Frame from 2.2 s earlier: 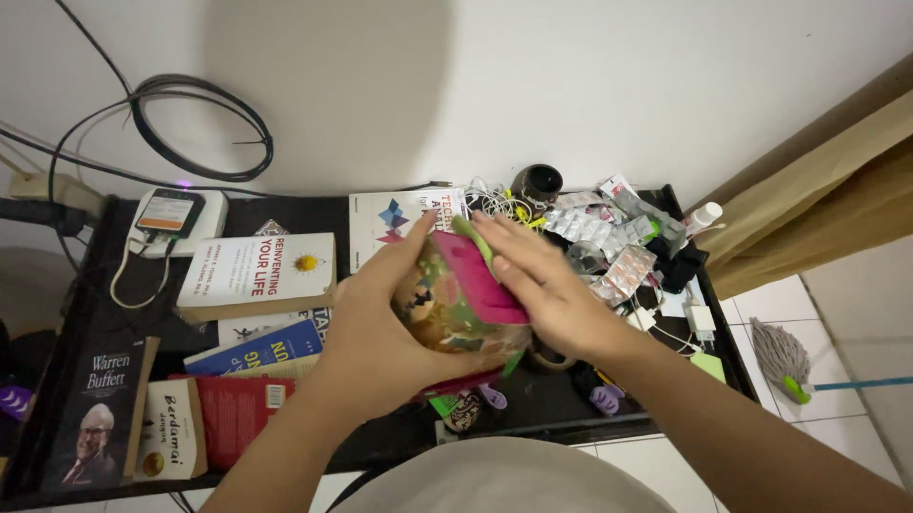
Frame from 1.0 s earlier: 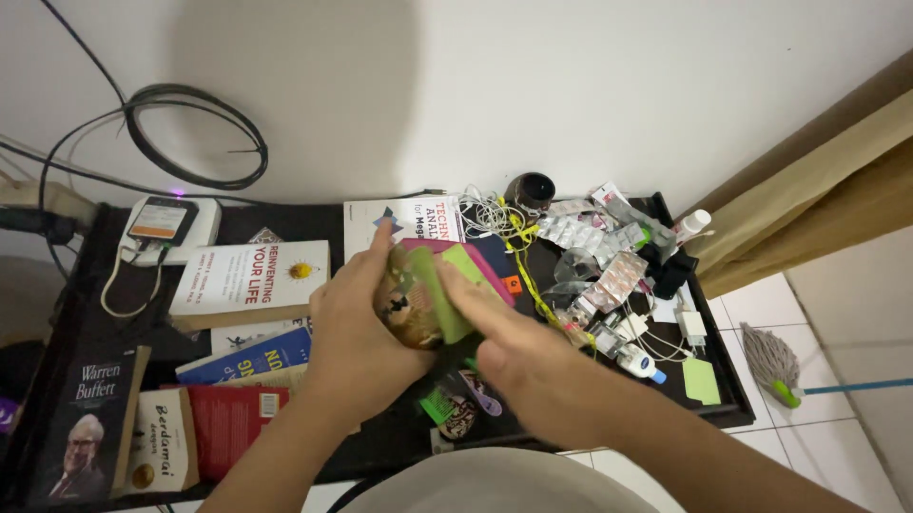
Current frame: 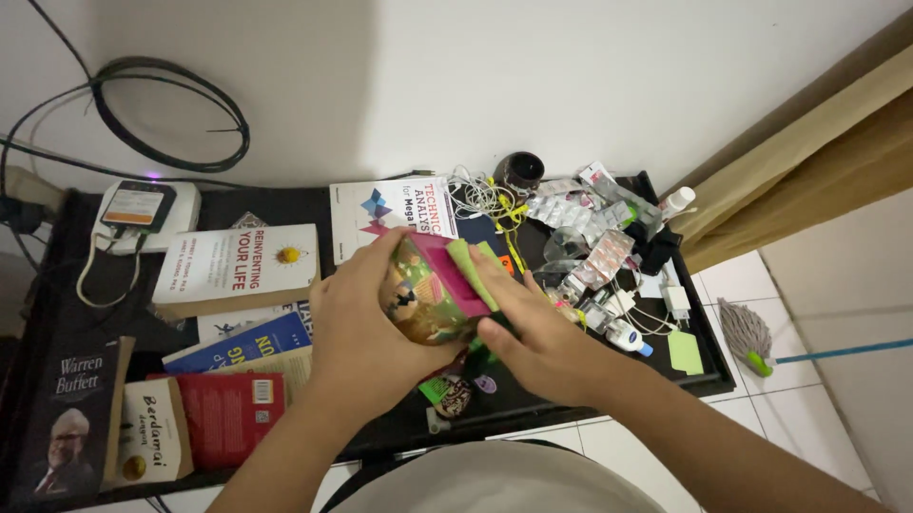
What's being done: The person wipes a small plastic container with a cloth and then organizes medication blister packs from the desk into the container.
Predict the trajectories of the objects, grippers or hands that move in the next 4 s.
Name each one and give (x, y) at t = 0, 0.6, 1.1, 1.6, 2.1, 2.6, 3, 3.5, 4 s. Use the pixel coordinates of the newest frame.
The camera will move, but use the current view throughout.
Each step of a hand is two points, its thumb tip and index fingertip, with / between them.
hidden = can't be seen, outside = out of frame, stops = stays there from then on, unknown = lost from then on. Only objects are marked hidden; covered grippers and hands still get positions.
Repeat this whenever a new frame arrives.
magenta plastic container with patterned sides: (435, 289) (436, 297) (441, 307) (439, 301) (439, 323) (433, 341) (459, 330) (496, 321) (451, 280)
green and black cloth: (475, 278) (432, 277) (425, 290) (513, 341) (484, 274) (454, 287) (479, 274) (503, 253) (482, 253)
left hand: (457, 348)/(402, 233) (453, 354)/(411, 244) (455, 365)/(417, 258) (462, 357)/(399, 241) (460, 393)/(399, 248) (456, 398)/(418, 271) (481, 380)/(454, 261) (523, 367)/(497, 260) (501, 335)/(446, 223)
right hand: (480, 333)/(469, 259) (459, 326)/(446, 237) (449, 252)/(436, 229) (488, 261)/(467, 260) (464, 306)/(473, 239) (454, 328)/(459, 237) (481, 314)/(479, 227) (513, 287)/(496, 210) (502, 286)/(484, 197)

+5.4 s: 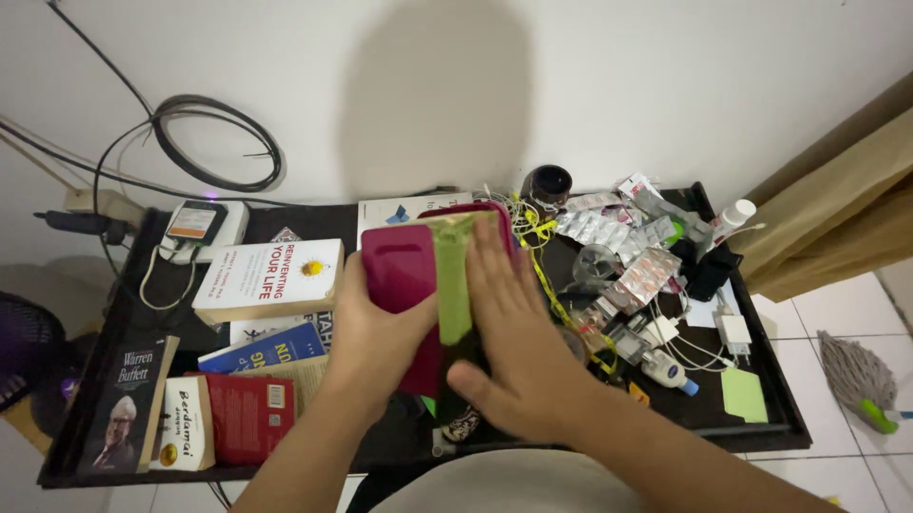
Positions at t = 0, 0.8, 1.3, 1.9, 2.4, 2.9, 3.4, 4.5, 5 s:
magenta plastic container with patterned sides: (425, 285) (404, 248) (429, 284) (428, 272) (446, 275) (455, 287) (441, 283) (448, 253) (462, 256)
green and black cloth: (455, 306) (448, 261) (480, 226) (497, 263) (565, 184) (535, 227) (524, 245) (512, 153) (443, 209)
left hand: (452, 290)/(401, 251) (427, 245)/(381, 213) (450, 263)/(409, 233) (482, 270)/(400, 215) (490, 291)/(414, 218) (491, 314)/(407, 225) (467, 311)/(377, 216) (346, 242)/(424, 230) (382, 247)/(441, 248)
right hand: (448, 361)/(468, 238) (430, 353)/(454, 210) (442, 309)/(462, 183) (493, 204)/(496, 122) (614, 127)/(575, 129) (559, 181)/(520, 200) (561, 184)/(502, 214) (564, 179)/(545, 123) (465, 299)/(405, 255)

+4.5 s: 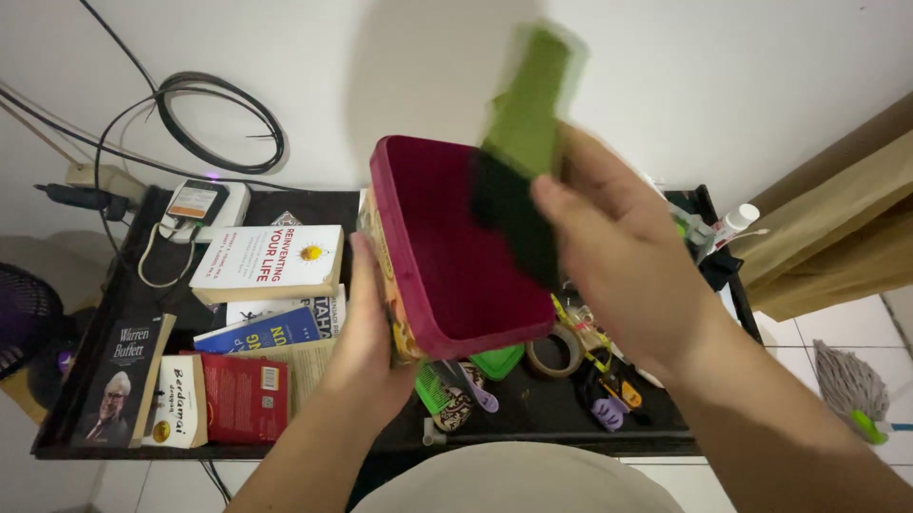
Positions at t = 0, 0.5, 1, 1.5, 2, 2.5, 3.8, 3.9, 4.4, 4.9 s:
magenta plastic container with patterned sides: (454, 249) (468, 253) (458, 270) (473, 290) (422, 282) (430, 307) (408, 322) (403, 330) (440, 264) (416, 296)
green and black cloth: (522, 150) (451, 204) (451, 247) (450, 284) (397, 351) (424, 254) (402, 228) (415, 255) (485, 283) (542, 305)
left hand: (353, 234)/(430, 225) (388, 240)/(447, 244) (386, 250)/(430, 253) (435, 288)/(405, 248) (394, 298)/(355, 241) (413, 292)/(395, 241) (386, 258)/(411, 277) (386, 257)/(414, 270) (423, 269)/(401, 222) (380, 282)/(359, 273)
right hand: (574, 177)/(556, 121) (470, 295)/(412, 249) (438, 322)/(425, 318) (430, 356)/(398, 311) (414, 363)/(386, 343) (422, 243)/(405, 224) (453, 259)/(398, 237) (460, 274)/(406, 264) (423, 351)/(410, 350) (583, 284)/(550, 283)

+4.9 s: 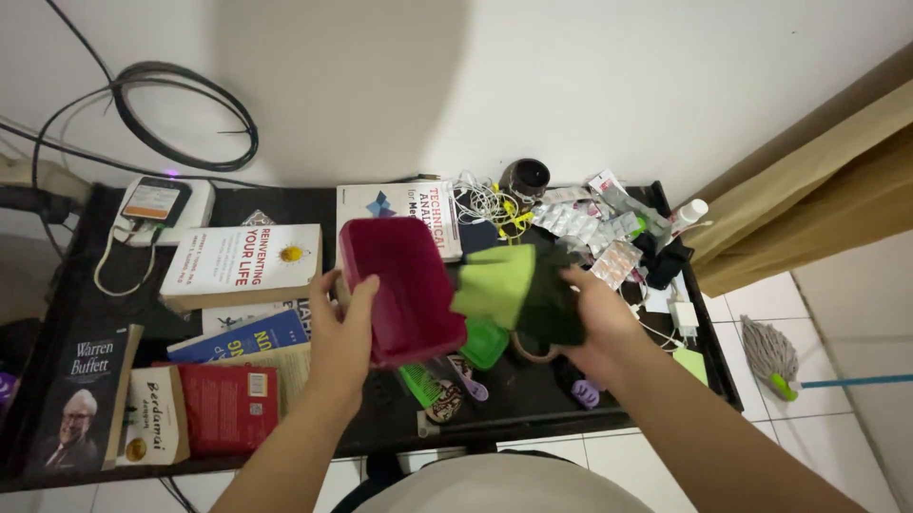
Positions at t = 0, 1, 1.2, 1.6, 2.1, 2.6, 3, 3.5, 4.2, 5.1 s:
magenta plastic container with patterned sides: (401, 289) (458, 322) (495, 331) (544, 335) (563, 292) (568, 291) (544, 293) (519, 248) (517, 226) (532, 220)
green and black cloth: (521, 292) (508, 257) stops
orange and silver blister pack: (613, 265) (613, 265) (613, 265) (613, 265) (613, 265) (616, 260) (631, 233) (519, 240) (520, 226) (507, 217)
left hand: (367, 277)/(340, 269) (433, 320)/(407, 297) (463, 322)/(449, 309) (520, 324)/(498, 300) (550, 289)/(515, 276) (557, 287)/(519, 283) (529, 285)/(506, 279) (508, 259)/(468, 235) (509, 238)/(473, 216) (520, 239)/(481, 211)
right hand: (558, 272)/(527, 271) (542, 332)/(529, 321) (558, 335)/(542, 321) (617, 332)/(600, 321) (631, 299)/(620, 287) (612, 285)/(600, 283) (643, 256)/(640, 259) (537, 275)/(529, 252) (524, 260)/(519, 221) (536, 280)/(510, 257)

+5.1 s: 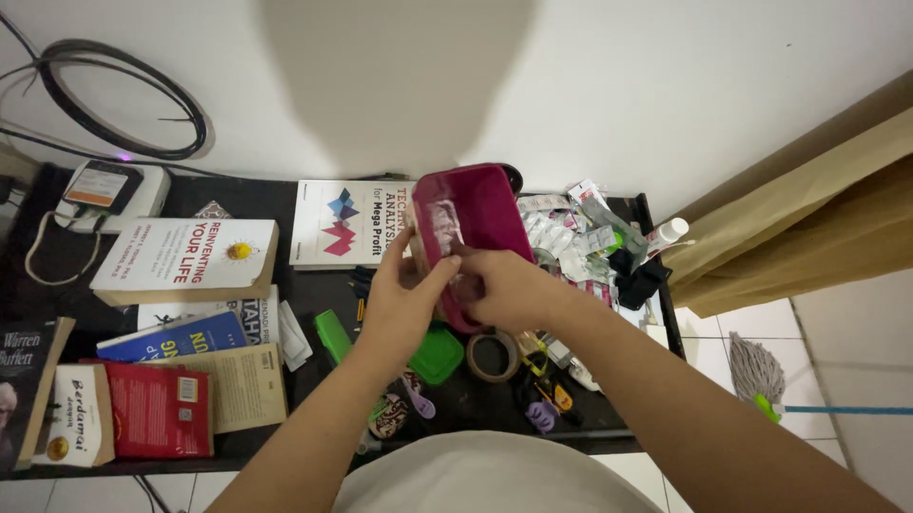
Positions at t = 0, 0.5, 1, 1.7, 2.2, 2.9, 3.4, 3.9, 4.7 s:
magenta plastic container with patterned sides: (471, 239) (463, 227) (471, 225) (495, 234) (519, 247) (527, 270) (535, 256) (496, 240) (495, 259)
orange and silver blister pack: (444, 235) (448, 241) (444, 225) (474, 235) (503, 264) (514, 282) (520, 263) hidden hidden
pink-striped blister pack: (595, 292) (595, 292) (595, 292) (595, 292) (595, 292) (575, 278) (580, 237) (480, 253) (479, 274)
left hand: (451, 262)/(420, 226) (433, 247)/(401, 210) (444, 246)/(413, 212) (470, 254)/(449, 222) (491, 251)/(471, 241) (506, 267)/(479, 260) (517, 254)/(483, 229) (476, 253)/(447, 218) (466, 253)/(462, 252)
right hand: (472, 304)/(449, 277) (463, 323)/(469, 325) (460, 272)/(437, 234) (487, 305)/(483, 311) (604, 236)/(580, 229) (594, 287)/(588, 283) (604, 250)/(604, 231) (513, 270)/(483, 249) (588, 250)/(577, 241)

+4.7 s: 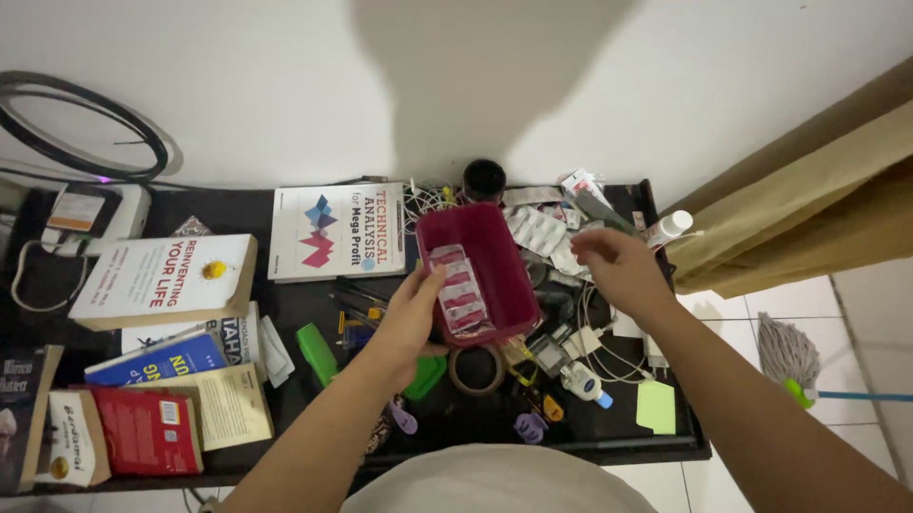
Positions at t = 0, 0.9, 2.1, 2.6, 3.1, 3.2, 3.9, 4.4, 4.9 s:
magenta plastic container with patterned sides: (476, 274) (487, 264) (467, 285) (473, 281) (479, 280) (476, 275) (522, 277) stops
pink-striped blister pack: (459, 291) (473, 278) (460, 353) hidden hidden hidden hidden hidden hidden
silver blister pack: (539, 232) (546, 223) (450, 297) (447, 274) (467, 308) (475, 294) (513, 287) stops
silver blister pack with green print: (580, 249) (580, 249) (580, 249) (580, 249) (580, 249) (580, 249) (580, 249) (590, 251) (628, 233)
left hand: (440, 272)/(444, 266) (452, 258)/(456, 258) (427, 289)/(429, 268) (442, 302)/(421, 261) (445, 293)/(435, 270) (437, 284)/(443, 271) (489, 270)/(483, 267) (485, 273)/(469, 270) (485, 271)/(472, 258)
right hand: (583, 255)/(572, 245) (563, 243)/(565, 240) (492, 271)/(478, 240) (464, 350)/(433, 324) (500, 315)/(473, 298) (539, 275)/(516, 260) (576, 284)/(577, 270) (610, 262)/(605, 259) (675, 227)/(681, 213)

